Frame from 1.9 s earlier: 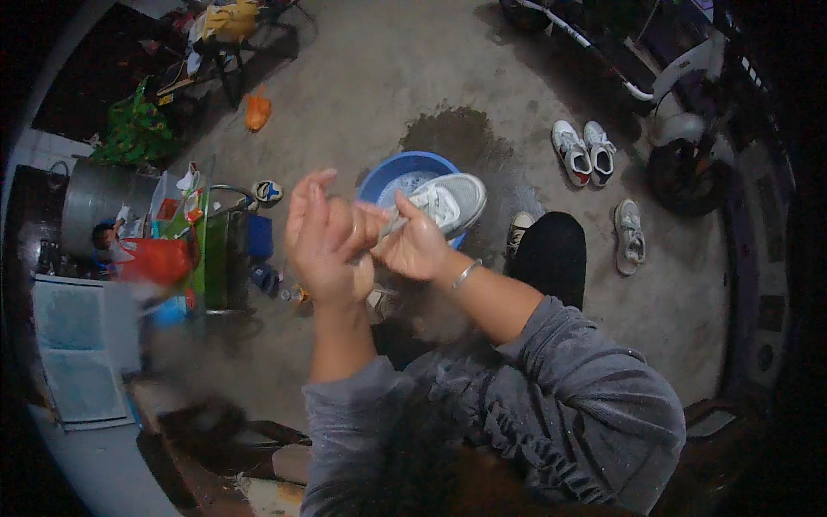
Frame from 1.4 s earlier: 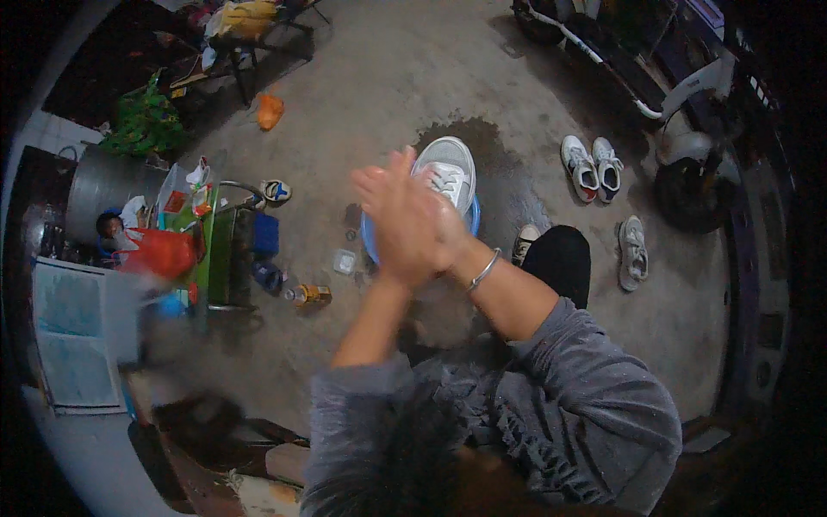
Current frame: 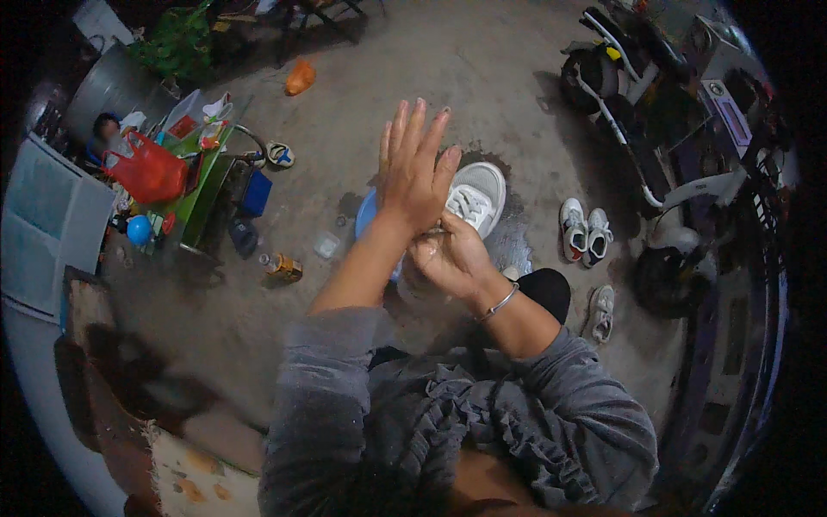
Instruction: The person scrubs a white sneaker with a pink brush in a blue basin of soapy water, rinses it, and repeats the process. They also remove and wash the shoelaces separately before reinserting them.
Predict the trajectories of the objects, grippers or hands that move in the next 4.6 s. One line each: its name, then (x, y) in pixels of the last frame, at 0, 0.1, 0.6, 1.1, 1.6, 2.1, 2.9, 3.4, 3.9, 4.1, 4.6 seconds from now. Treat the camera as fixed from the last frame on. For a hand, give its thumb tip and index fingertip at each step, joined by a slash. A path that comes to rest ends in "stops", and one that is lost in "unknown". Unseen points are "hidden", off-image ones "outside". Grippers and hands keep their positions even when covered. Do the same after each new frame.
white sneaker with laces: (468, 207) (488, 209) (478, 180) (482, 192) (497, 192) (483, 197) (467, 206) (451, 227) (445, 271) (495, 215) (459, 260)
left hand: (470, 174)/(466, 134) (473, 180)/(471, 138) (495, 211)/(499, 175) (478, 169)/(478, 135) (493, 170)/(468, 141) (502, 183)/(496, 147) (484, 176)/(469, 128) (537, 257)/(539, 207) (438, 210)/(437, 177) (405, 205)/(409, 193) (451, 218)/(453, 199)
right hand: (442, 197)/(403, 191) (453, 191)/(412, 180) (461, 188)/(421, 174) (460, 181)/(420, 173) (471, 180)/(431, 166) (462, 188)/(428, 176) (453, 188)/(406, 184) (454, 193)/(412, 180) (466, 181)/(427, 178) (459, 189)/(423, 190) (468, 193)/(439, 192)

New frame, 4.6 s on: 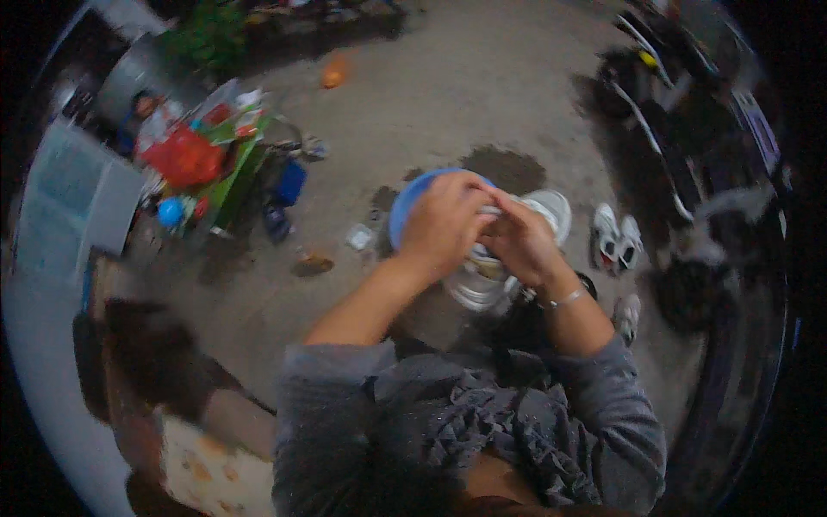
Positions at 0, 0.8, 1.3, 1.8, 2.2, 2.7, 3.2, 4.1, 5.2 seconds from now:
white sneaker with laces: (498, 258) (492, 281) (508, 280) (517, 291) (537, 278) (594, 252) (561, 214) (505, 272) (487, 265)
left hand: (493, 217)/(495, 198) (485, 189)/(475, 203) (454, 213)/(457, 211) (493, 230)/(488, 225) (482, 223)/(477, 225) (463, 171)/(457, 189) (458, 175)/(456, 190) (460, 251)/(459, 253) (455, 243)/(453, 256)
right hand: (510, 193)/(482, 191) (488, 228)/(483, 230) (491, 227)/(493, 243) (498, 230)/(496, 244) (522, 214)/(532, 237) (584, 161)/(592, 185) (567, 148)/(571, 161) (502, 231)/(499, 238) (485, 240)/(482, 247)

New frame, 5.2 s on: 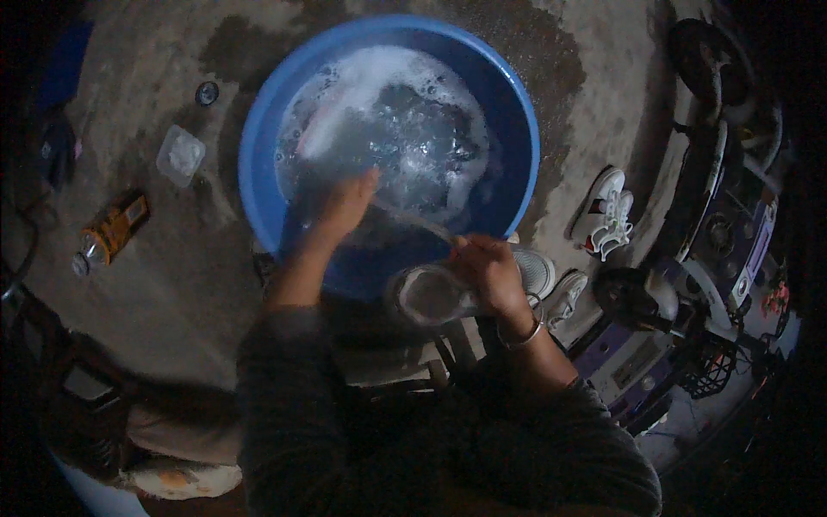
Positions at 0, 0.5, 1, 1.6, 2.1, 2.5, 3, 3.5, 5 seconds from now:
white sneaker with laces: (452, 287) (454, 288) (449, 282) (445, 278) (462, 277) (459, 276) (463, 287) (465, 284) (472, 292)
left hand: (377, 176)/(368, 190) (387, 179)/(392, 188) (399, 183)/(400, 182) (449, 216)/(433, 191) (449, 186)/(454, 216) (415, 142)/(417, 176) (294, 135)/(315, 147) (334, 158)/(319, 167) (325, 151)/(316, 144)
right hand: (463, 242)/(453, 253) (472, 239)/(465, 237) (479, 221)/(465, 211) (509, 199)/(473, 197) (464, 220)/(457, 207) (441, 248)/(439, 248) (449, 259)/(448, 265) (456, 250)/(450, 258) (455, 260)/(453, 263)

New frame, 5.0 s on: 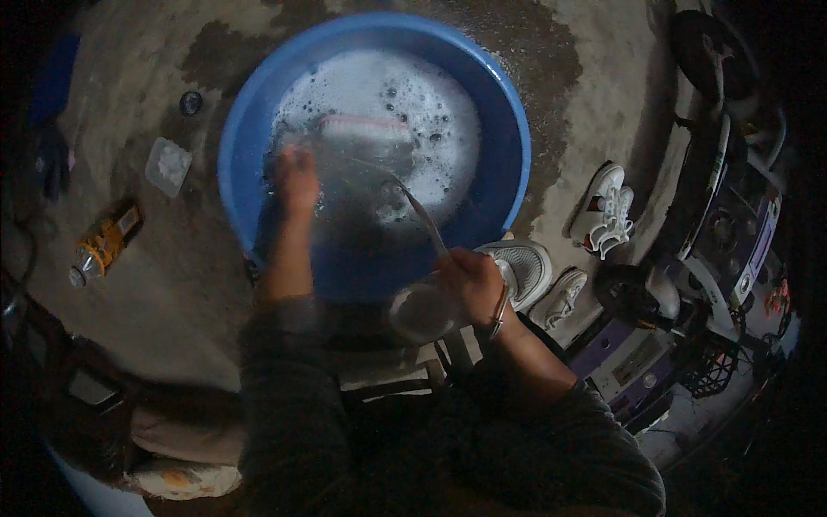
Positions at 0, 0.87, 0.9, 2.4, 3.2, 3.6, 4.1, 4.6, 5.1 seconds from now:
white sneaker with laces: (459, 297) (500, 335) (517, 342) (599, 407) (617, 415) (623, 434) (617, 406) (621, 392) (617, 389)
left hand: (312, 154)/(303, 147) (434, 294)/(462, 264) (465, 320)/(493, 283) (624, 428)/(672, 400) (606, 432)/(643, 412) (677, 470)/(682, 445) (578, 500)/(582, 496) (620, 450)/(643, 432) (639, 427)/(677, 388)
right hand: (441, 266)/(439, 268) (500, 323)/(489, 317) (506, 330)/(495, 324) (591, 415)/(571, 420) (607, 428)/(589, 430) (622, 416)/(612, 455) (621, 373)/(613, 392) (603, 455)/(606, 459) (624, 426)/(617, 419)

